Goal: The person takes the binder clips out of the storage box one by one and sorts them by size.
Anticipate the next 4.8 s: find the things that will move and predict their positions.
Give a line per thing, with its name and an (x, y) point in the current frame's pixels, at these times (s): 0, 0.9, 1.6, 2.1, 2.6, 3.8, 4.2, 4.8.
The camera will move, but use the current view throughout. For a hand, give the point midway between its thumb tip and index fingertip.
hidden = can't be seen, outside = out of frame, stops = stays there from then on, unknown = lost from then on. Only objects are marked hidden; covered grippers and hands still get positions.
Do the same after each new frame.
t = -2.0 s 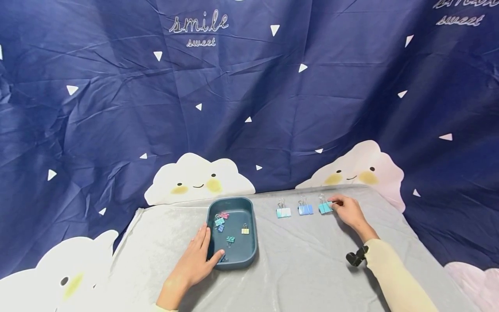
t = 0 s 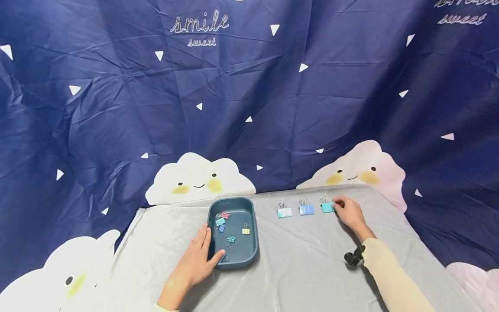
medium blue binder clip: (223, 259) (223, 259) (223, 259) (223, 259) (223, 259) (226, 249) (227, 247) (227, 242)
right hand: (340, 202) (319, 193) (272, 196) (243, 215) (229, 229) (235, 252) (233, 248) (232, 238)

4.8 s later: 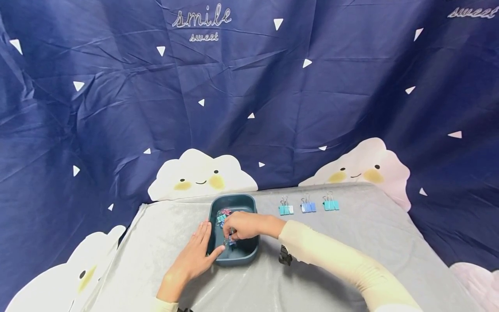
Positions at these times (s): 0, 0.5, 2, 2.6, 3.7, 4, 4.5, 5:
medium blue binder clip: (232, 244) (234, 236) (259, 223) (278, 221) (288, 224) stops
right hand: (236, 239) (238, 233) (266, 220) (286, 219) (298, 223) stops

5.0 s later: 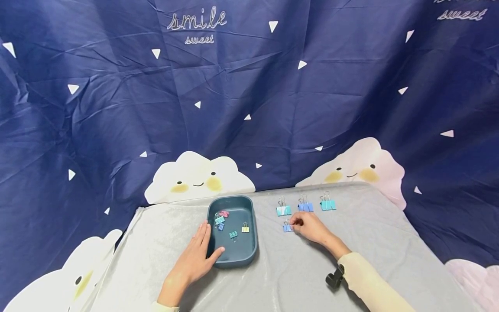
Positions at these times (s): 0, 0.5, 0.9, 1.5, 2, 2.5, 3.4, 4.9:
right hand: (297, 226) (298, 227) (299, 222) (282, 216) (264, 211) (247, 211) (226, 212) (226, 221)

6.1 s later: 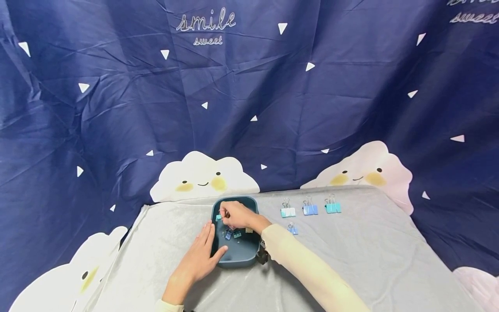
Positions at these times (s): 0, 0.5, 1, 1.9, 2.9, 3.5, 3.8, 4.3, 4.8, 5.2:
medium teal binder clip: (219, 217) (222, 215) (225, 218) (240, 213) (270, 208) (295, 214) (306, 220) (317, 229) stops
right hand: (229, 218) (229, 215) (232, 215) (247, 210) (277, 206) (304, 213) (315, 218) (325, 226) stops

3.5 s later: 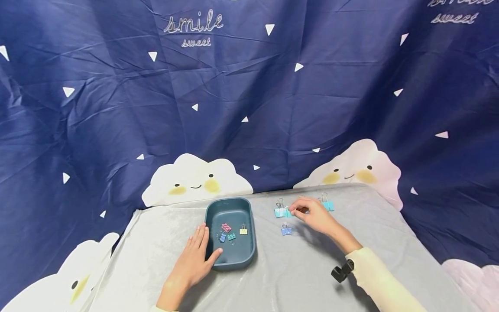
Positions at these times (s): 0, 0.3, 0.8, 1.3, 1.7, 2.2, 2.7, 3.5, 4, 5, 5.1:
medium teal binder clip: (288, 213) (299, 219) (310, 228) stops
right hand: (296, 212) (307, 217) (318, 225) (317, 225) (317, 225) (318, 221) (310, 216) (273, 212) (249, 212) (223, 219) (223, 218)

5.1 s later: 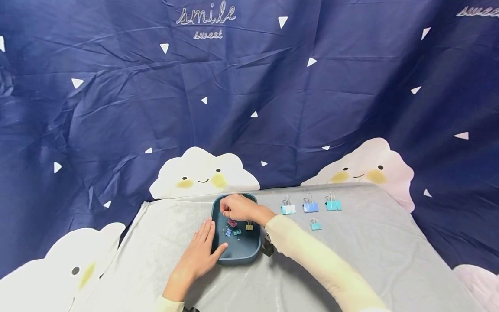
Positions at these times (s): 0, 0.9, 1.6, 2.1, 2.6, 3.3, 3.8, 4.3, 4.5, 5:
pink binder clip: (232, 223) (234, 226) (232, 226) (232, 225) (234, 223) (239, 219) (246, 215) (255, 211) (260, 209) (273, 209)
right hand: (229, 213) (238, 225) (239, 222) (238, 221) (239, 220) (244, 216) (251, 212) (261, 209) (265, 208) (279, 208)

